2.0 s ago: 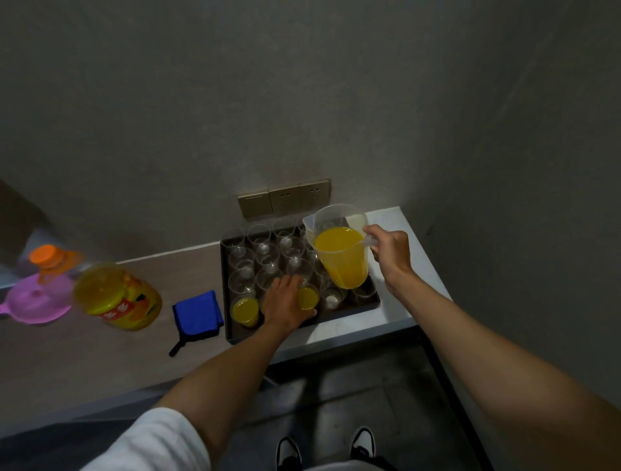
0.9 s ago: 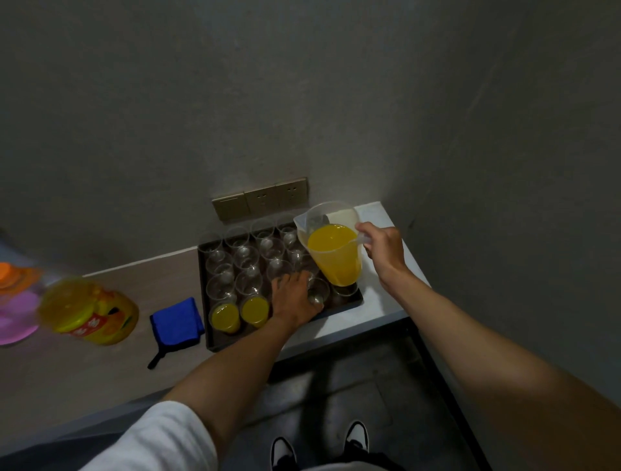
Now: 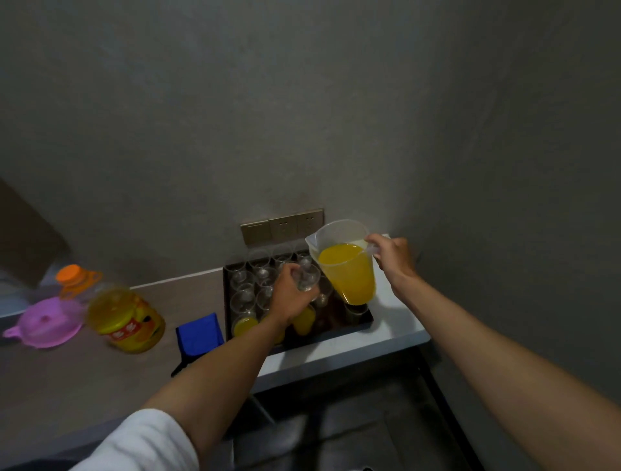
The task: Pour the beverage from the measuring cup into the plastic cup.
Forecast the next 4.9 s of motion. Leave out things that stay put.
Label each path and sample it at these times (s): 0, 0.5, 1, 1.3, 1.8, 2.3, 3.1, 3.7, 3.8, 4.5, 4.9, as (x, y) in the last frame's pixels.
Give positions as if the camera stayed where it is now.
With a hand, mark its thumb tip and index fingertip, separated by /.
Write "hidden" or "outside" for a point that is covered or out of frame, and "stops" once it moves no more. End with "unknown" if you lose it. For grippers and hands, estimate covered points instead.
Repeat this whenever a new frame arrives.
clear measuring jug with handle: (345, 263) (336, 281) (338, 288) (342, 290) (342, 290) (344, 288) (343, 284) (336, 284) (334, 282) (354, 268) (360, 264)
clear plastic cup: (307, 279) (287, 279) (287, 284) (289, 286) (291, 289) (292, 289) (292, 287) (294, 288) (295, 288) (318, 288) (325, 292)
left hand: (322, 288)/(302, 269) (306, 286)/(288, 268) (307, 295)/(289, 274) (306, 298)/(290, 278) (305, 301)/(288, 280) (306, 300)/(288, 278) (308, 299)/(291, 278) (309, 300)/(291, 281) (311, 299)/(293, 279) (332, 300)/(317, 276) (335, 303)/(322, 283)
right hand: (366, 237)/(367, 252) (344, 244)/(349, 262) (330, 248)/(340, 265) (328, 249)/(342, 266) (327, 249)/(342, 266) (329, 246)/(345, 265) (328, 245)/(343, 265) (332, 242)/(342, 262) (336, 243)/(345, 262) (367, 238)/(373, 257) (373, 236)/(378, 253)

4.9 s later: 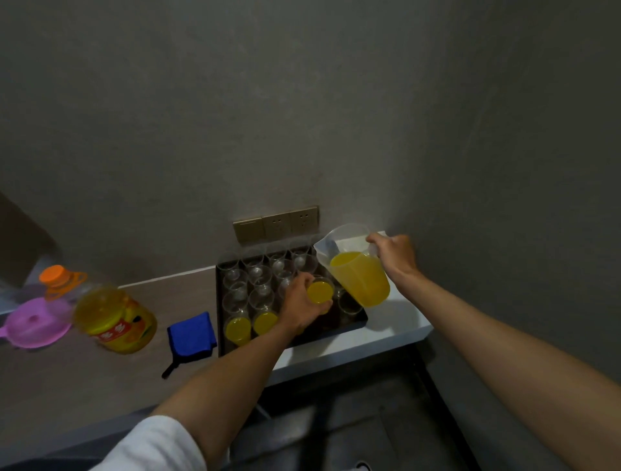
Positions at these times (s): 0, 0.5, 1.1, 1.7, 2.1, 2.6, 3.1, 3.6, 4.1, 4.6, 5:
clear measuring jug with handle: (354, 265) (359, 262) (359, 263) (359, 265) (358, 264) (358, 264) (366, 260) (376, 262) (376, 251) (356, 261) (337, 277)
clear plastic cup: (319, 292) (325, 298) (326, 305) stops
clear plastic cup: (350, 304) (350, 304) (350, 304) (350, 304) (350, 304) (350, 304) (350, 304) (349, 310) (336, 282) (306, 263) (286, 270)
left hand: (330, 304)/(316, 283) (335, 310)/(322, 288) (336, 317)/(321, 293) (336, 319)/(321, 294) (335, 320)/(320, 291) (337, 320)/(319, 288) (357, 318)/(346, 286) (355, 318)/(353, 290) (351, 288)/(338, 268) (323, 274)/(298, 250) (301, 285)/(280, 262)
right hand: (368, 236)/(373, 254) (371, 234)/(374, 251) (372, 235)/(378, 253) (372, 238)/(379, 255) (370, 237)/(376, 254) (370, 237)/(375, 254) (379, 235)/(387, 252) (388, 238)/(393, 259) (389, 224)/(394, 244) (366, 230)/(371, 248) (336, 238)/(344, 257)

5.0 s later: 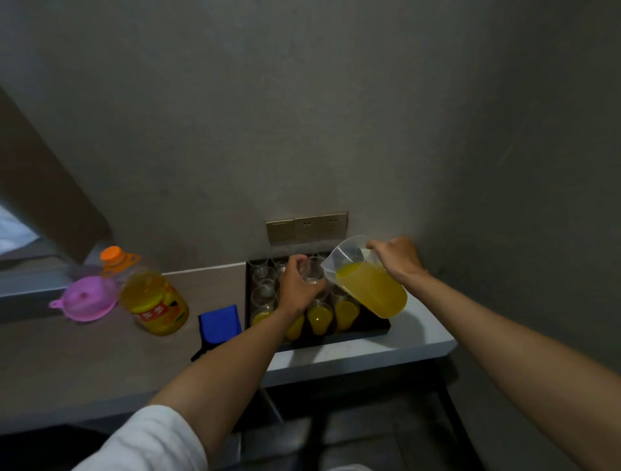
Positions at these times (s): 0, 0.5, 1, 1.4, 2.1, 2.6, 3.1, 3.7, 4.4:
clear measuring jug with handle: (365, 278) (362, 283) (364, 284) (366, 286) (367, 284) (366, 283) (362, 281) (370, 278) (396, 270)
clear plastic cup: (312, 271) (308, 277) (312, 280) (313, 284) (314, 287) (316, 288) (318, 289) (332, 289) (359, 294)
left hand: (328, 285)/(309, 261) (324, 290)/(307, 265) (327, 293)/(310, 268) (326, 297)/(311, 271) (324, 299)/(309, 275) (324, 300)/(310, 278) (326, 301)/(312, 277) (344, 303)/(329, 277) (370, 305)/(356, 278)
right hand: (366, 241)/(373, 259) (355, 242)/(367, 261) (349, 243)/(365, 263) (348, 246)/(366, 266) (348, 244)/(366, 263) (349, 246)/(366, 263) (353, 242)/(367, 262) (379, 245)/(384, 259) (409, 244)/(416, 262)

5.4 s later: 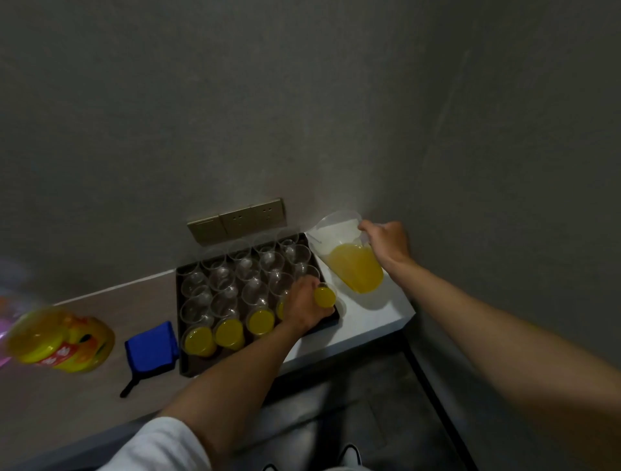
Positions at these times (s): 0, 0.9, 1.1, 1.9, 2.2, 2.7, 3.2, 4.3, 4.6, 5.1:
clear measuring jug with handle: (347, 253) (351, 258) (350, 260) (321, 266) (286, 273) (229, 288) (207, 285) (208, 283) (204, 289) (218, 299)
clear plastic cup: (324, 296) (320, 305) stops
clear plastic cup: (195, 311) (195, 311) (195, 311) (195, 311) (195, 311) (195, 311) (195, 311) (174, 298) (166, 299) (176, 303)
left hand: (332, 310)/(321, 291) (329, 318)/(315, 288) (328, 316)/(317, 289) (306, 298)/(305, 293) (276, 306)/(274, 310) (211, 313)/(199, 320) (203, 312)/(184, 304) (187, 301)/(170, 295) (182, 305)/(161, 295) (195, 312)/(168, 294)
right hand: (360, 223)/(364, 243) (363, 230)/(369, 252) (362, 232)/(367, 253) (334, 235)/(340, 256) (297, 239)/(303, 260) (238, 253)/(247, 271) (215, 251)/(227, 272) (212, 247)/(225, 267) (208, 250)/(224, 270) (203, 255)/(220, 277)

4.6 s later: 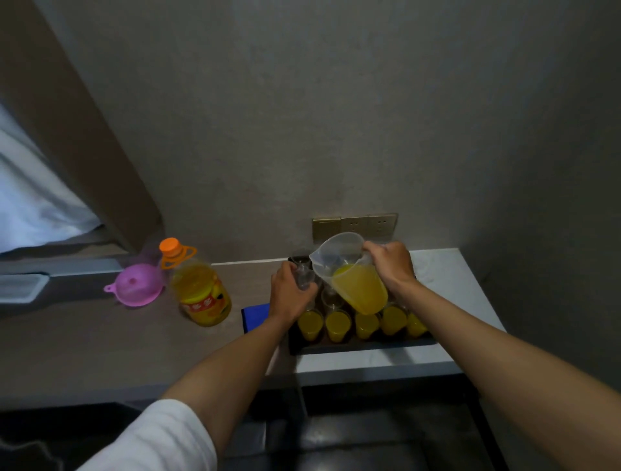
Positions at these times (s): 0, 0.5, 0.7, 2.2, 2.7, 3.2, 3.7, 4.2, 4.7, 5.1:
clear measuring jug with handle: (350, 274) (368, 284) (378, 286) (383, 289) (382, 289) (381, 289) (382, 289) (375, 287) (359, 275) (352, 267)
clear plastic cup: (305, 278) (314, 282) (319, 285) (325, 290) (325, 291) (323, 292) (323, 294) (323, 293) (317, 289) (307, 284)
left hand: (319, 285)/(303, 273) (331, 294)/(312, 273) (338, 296)/(318, 273) (342, 301)/(323, 279) (342, 302)/(323, 280) (342, 302)/(322, 280) (340, 305)/(322, 282) (339, 305)/(322, 281) (334, 297)/(314, 272) (321, 292)/(304, 267)
right hand: (363, 242)/(367, 262) (364, 244)/(373, 266) (368, 242)/(380, 265) (361, 248)/(380, 267) (358, 249)/(377, 267) (354, 249)/(374, 267) (353, 251)/(374, 269) (355, 249)/(375, 269) (362, 235)/(370, 260) (359, 233)/(368, 254)

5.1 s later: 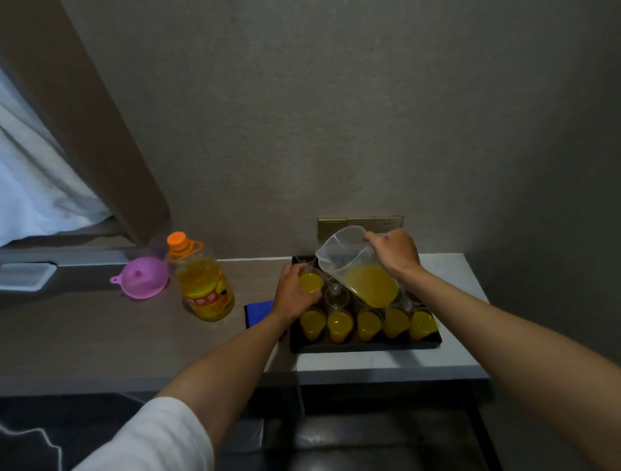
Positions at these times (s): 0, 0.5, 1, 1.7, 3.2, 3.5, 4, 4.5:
clear measuring jug with handle: (357, 267) (359, 263) (360, 266) (363, 268) (370, 271) (373, 271) (381, 269) (385, 269)
clear plastic cup: (310, 283) (312, 282) (314, 290) (315, 294) (316, 295) hidden hidden hidden
left hand: (325, 291)/(308, 266) (324, 293)/(310, 271) (323, 302)/(311, 281) (323, 306)/(311, 288) (328, 303)/(311, 286) (339, 292)/(321, 281) (351, 305)/(330, 286) (357, 298)/(333, 279)
right hand: (365, 234)/(373, 255) (367, 232)/(371, 252) (369, 237)/(372, 257) (373, 240)/(377, 261) (380, 243)/(383, 265) (384, 243)/(389, 266) (392, 242)/(395, 264) (396, 242)/(401, 264)

